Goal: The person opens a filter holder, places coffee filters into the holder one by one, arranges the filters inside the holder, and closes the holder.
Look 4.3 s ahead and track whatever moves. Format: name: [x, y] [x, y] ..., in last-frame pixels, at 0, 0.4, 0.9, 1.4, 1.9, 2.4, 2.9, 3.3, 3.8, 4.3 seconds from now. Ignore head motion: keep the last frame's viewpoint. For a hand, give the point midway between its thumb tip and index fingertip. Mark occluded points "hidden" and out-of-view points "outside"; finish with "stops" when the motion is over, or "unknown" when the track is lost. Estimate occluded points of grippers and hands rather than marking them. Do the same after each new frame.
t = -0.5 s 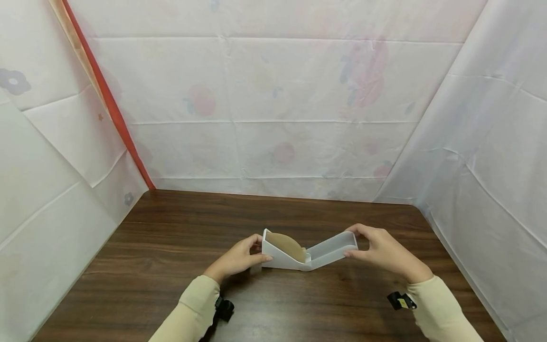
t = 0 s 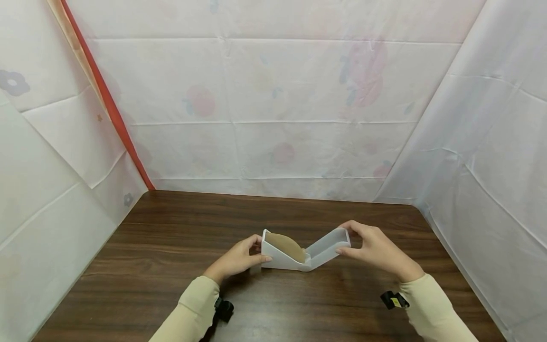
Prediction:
translucent hinged filter holder lid: [328, 248] [321, 245] [311, 243] [305, 243] [298, 244] [292, 245] [286, 246] stops
right hand: [330, 243] [319, 239] [303, 237] [293, 237] [282, 237] [275, 238] [266, 241] [265, 241] stops

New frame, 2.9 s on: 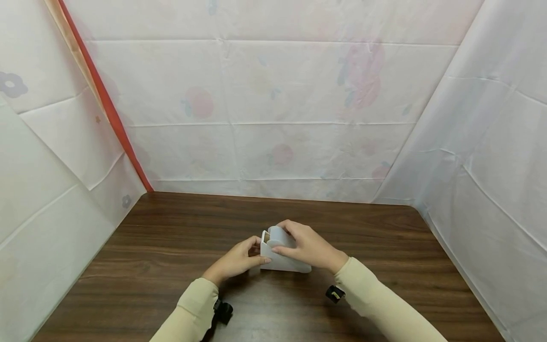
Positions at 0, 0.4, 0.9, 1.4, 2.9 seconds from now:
right hand: [265, 242] [264, 243] [261, 244] [260, 244] [294, 248]

